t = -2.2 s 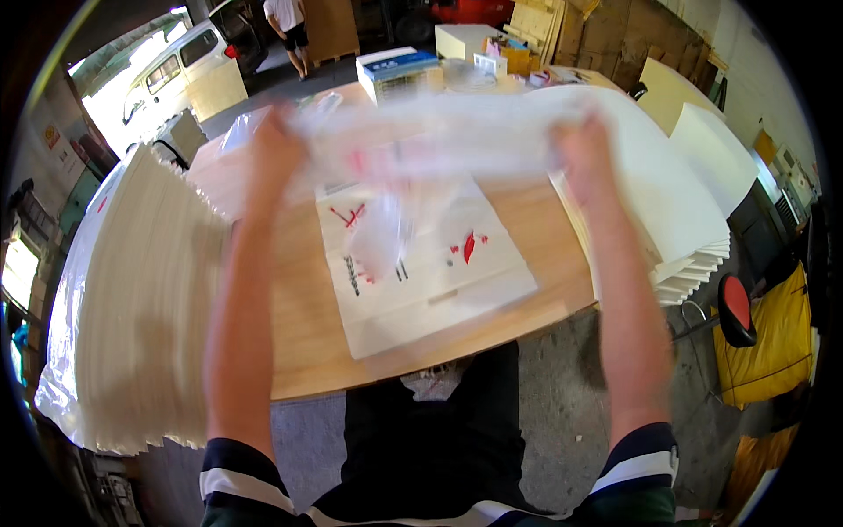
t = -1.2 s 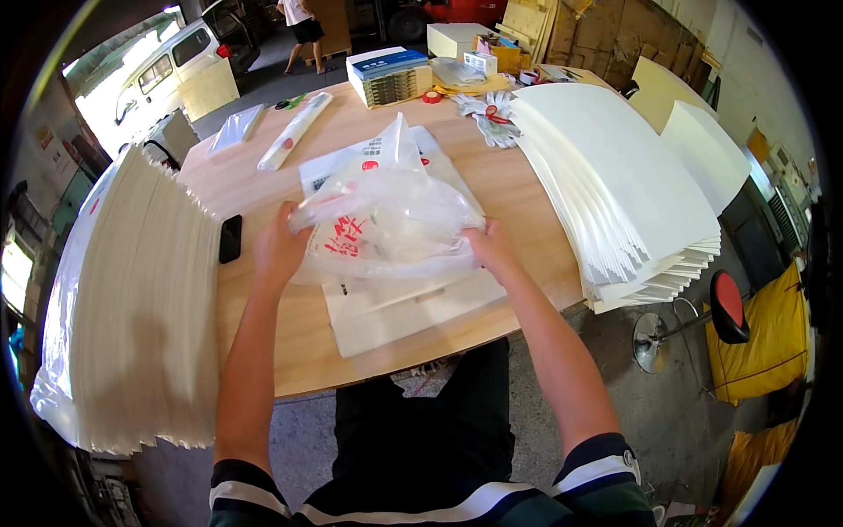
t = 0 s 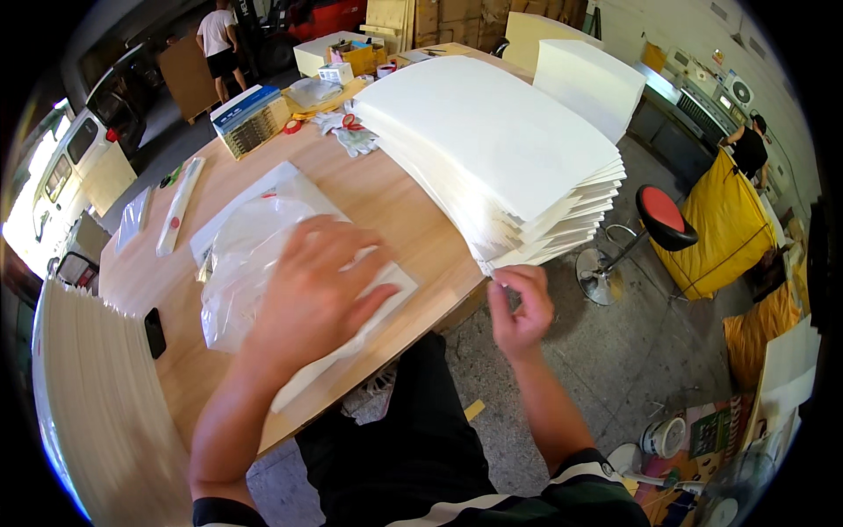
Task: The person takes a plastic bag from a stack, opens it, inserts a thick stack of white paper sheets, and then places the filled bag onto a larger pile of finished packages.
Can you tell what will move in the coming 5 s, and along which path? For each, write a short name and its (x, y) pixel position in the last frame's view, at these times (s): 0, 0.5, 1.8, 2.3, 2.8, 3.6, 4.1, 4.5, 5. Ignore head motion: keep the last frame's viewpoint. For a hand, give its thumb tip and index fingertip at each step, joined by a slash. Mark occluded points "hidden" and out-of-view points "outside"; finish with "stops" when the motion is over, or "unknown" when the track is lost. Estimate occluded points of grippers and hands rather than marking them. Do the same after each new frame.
sheaf of white paper sheets: (494, 132) (515, 127) (497, 192) (472, 236) (494, 234) (411, 261) (401, 253) (425, 187) (510, 239)
left hand: (384, 289)/(388, 249) (511, 224)/(520, 204) (451, 331)/(444, 283) (417, 261)/(415, 242) (411, 244)/(418, 232) (418, 245)/(430, 238) (389, 248)/(405, 245) (384, 208)/(395, 192) (291, 325)/(257, 272)
right hand: (495, 283)/(501, 272) (573, 296)/(578, 287) (556, 264)/(542, 247) (611, 316)/(596, 293) (635, 270)/(633, 246) (508, 398)/(474, 374) (500, 390)/(484, 364) (569, 332)/(570, 303) (670, 361)/(679, 343)

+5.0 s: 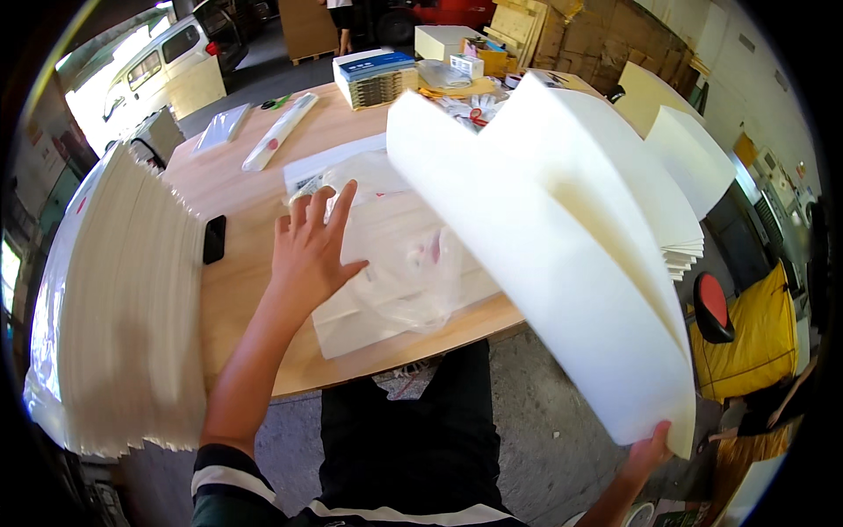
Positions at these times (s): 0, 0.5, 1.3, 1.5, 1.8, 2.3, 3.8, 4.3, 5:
clear plastic bag with red print: (389, 244) (322, 211) (345, 243) (347, 253) (346, 267) (382, 256) (384, 216) (347, 246) (355, 227)
sheaf of white paper sheets: (560, 257) (420, 345) (414, 349) (409, 358) (430, 338) (416, 277) (375, 217) (344, 247) (353, 227)
left hand: (354, 248)/(345, 192) (312, 191)/(307, 171) (357, 195)/(352, 188) (357, 197)/(357, 183) (364, 211)/(361, 198) (498, 402)/(521, 383) (354, 365)/(356, 346) (342, 356)/(349, 348) (380, 327)/(377, 302)
right hand: (660, 423)/(675, 411) (583, 464)/(588, 445) (542, 478)/(549, 466) (545, 479)/(547, 466) (539, 465)/(543, 453) (491, 426)/(498, 410) (434, 316)/(464, 298) (404, 317)/(430, 292) (397, 301)/(400, 284)

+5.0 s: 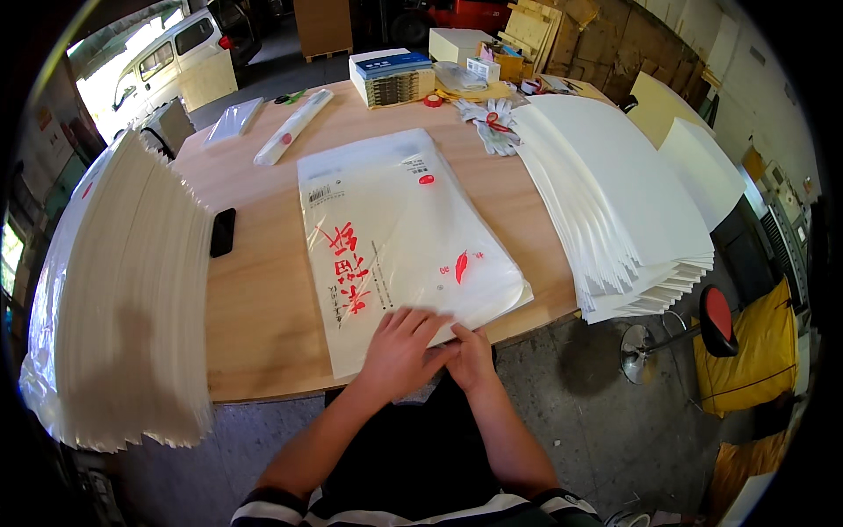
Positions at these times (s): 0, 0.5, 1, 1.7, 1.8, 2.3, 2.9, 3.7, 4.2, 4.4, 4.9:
clear plastic bag with red print: (411, 244) (404, 269) (395, 273) (404, 275) (403, 274) (402, 266) (396, 281) (111, 206) (43, 329) (47, 326) (42, 314)
sheaf of white paper sheets: (411, 244) (403, 270) (392, 274) (403, 271) (403, 270) (402, 263) (392, 274) (30, 249) (40, 330) (45, 325) (43, 309)
left hand: (446, 350)/(444, 324) (487, 359)/(493, 347) (320, 384)/(318, 372) (374, 353)/(373, 325) (383, 347)/(381, 320) (375, 380)/(363, 346) (349, 379)/(339, 359) unknown
right hand: (452, 322)/(452, 304) (465, 335)/(458, 320) (447, 335)/(442, 322) (459, 310)/(458, 301) (482, 317)/(489, 304) (527, 320)/(535, 315) (512, 337)/(506, 322) (228, 314)/(232, 252) unknown

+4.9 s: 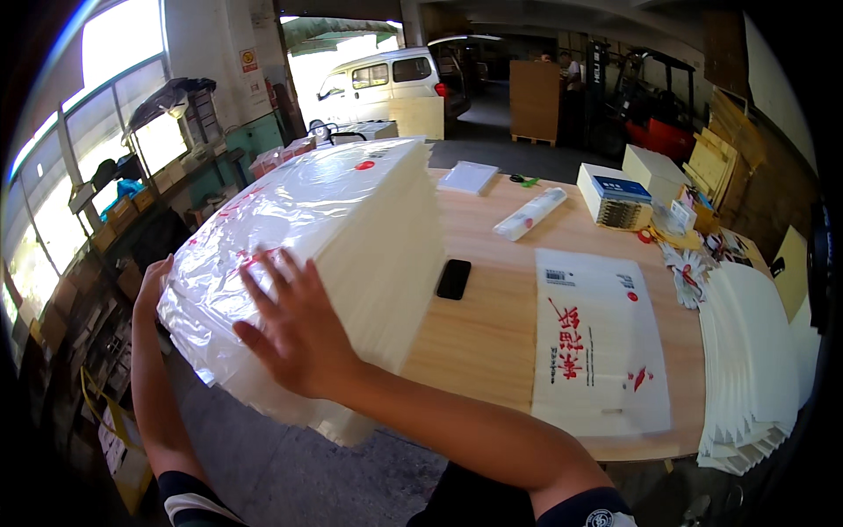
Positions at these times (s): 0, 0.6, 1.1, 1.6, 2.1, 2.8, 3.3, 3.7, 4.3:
clear plastic bag with red print: (277, 224) (271, 183) stops
clear plastic bag with red print: (599, 343) (599, 343) (599, 343) (615, 341) (619, 337) (614, 337) (617, 331) (611, 331) (609, 347)
left hand: (170, 257)/(176, 267) (211, 267)/(213, 264) (582, 416)/(587, 398) (617, 399)/(623, 384) (626, 392)/(634, 378) (616, 391)/(609, 378) (622, 380)/(614, 372) (599, 324)/(594, 330) (594, 351)/(587, 343)
right hand: (244, 318)/(255, 267) (443, 399)/(449, 360) (602, 420)/(617, 398) (639, 390)/(642, 378) (646, 380)/(649, 373) (658, 382)/(661, 378) (623, 375)/(619, 375) (660, 377)/(654, 373) (669, 379)/(670, 382)

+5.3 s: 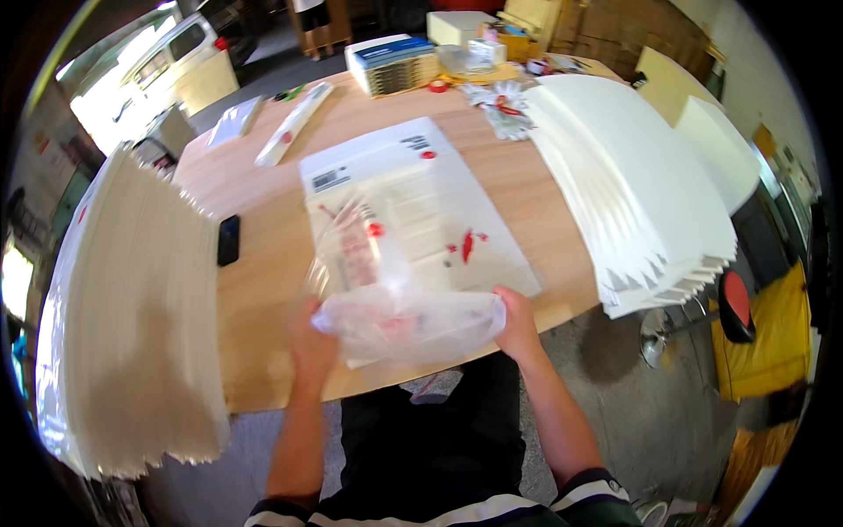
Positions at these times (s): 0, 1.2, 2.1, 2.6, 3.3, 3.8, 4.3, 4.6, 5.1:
clear plastic bag with red print: (393, 283) (393, 200) (390, 95) (376, 161) (384, 168) (446, 209) (437, 215) stops
left hand: (345, 316)/(335, 307) (298, 215)/(295, 203) (294, 210)/(284, 191) (266, 197)/(253, 181) (263, 177)/(252, 140) (447, 172)/(482, 149) (471, 322)/(486, 308) (529, 372)/(546, 363) (533, 373)/(546, 363)
right hand: (485, 312)/(488, 294) (484, 189)/(486, 167) (495, 206)/(499, 184) (464, 247)/(469, 231) (477, 220)/(478, 209) (486, 274)/(510, 245) (624, 290)/(642, 275) (650, 260)/(662, 242) (655, 255)/(659, 245)

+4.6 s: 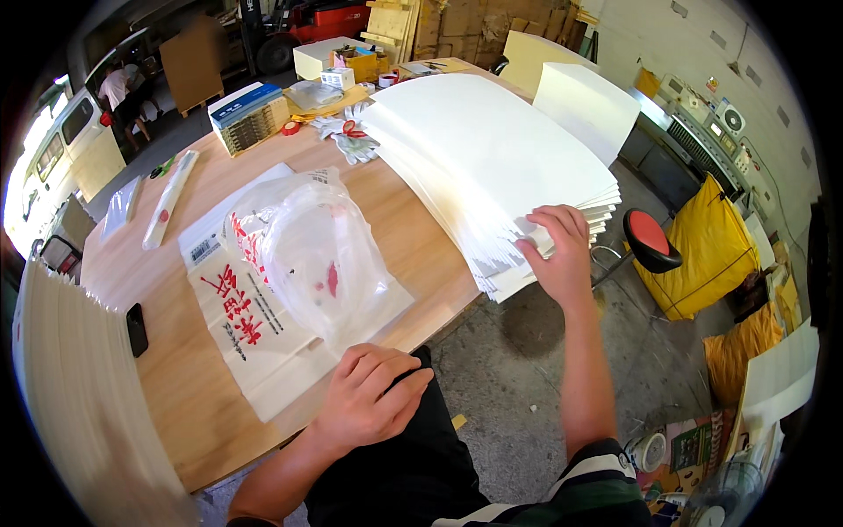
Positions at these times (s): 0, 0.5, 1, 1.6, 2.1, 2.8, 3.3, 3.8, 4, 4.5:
sheaf of white paper sheets: (501, 145) (502, 155) (503, 216) (480, 258) (489, 240) (492, 271) (502, 299) (492, 273) (471, 266) (445, 331)
left hand: (414, 385)/(424, 374) (422, 384)/(428, 372) (429, 229)/(445, 228) (413, 301)/(414, 268) (415, 320)/(410, 272) (458, 419)/(463, 374) (435, 416)/(427, 350) (448, 401)/(424, 346) (448, 413)/(421, 354) (282, 284)/(257, 260)
right hand: (528, 242)/(535, 221) (531, 236)/(532, 225) (471, 372)/(474, 359) (610, 270)/(594, 271) (610, 309)/(601, 286) (475, 410)/(478, 381) (504, 402)/(503, 385) (505, 393)/(499, 383) (512, 392)/(509, 391) (515, 434)/(518, 425)

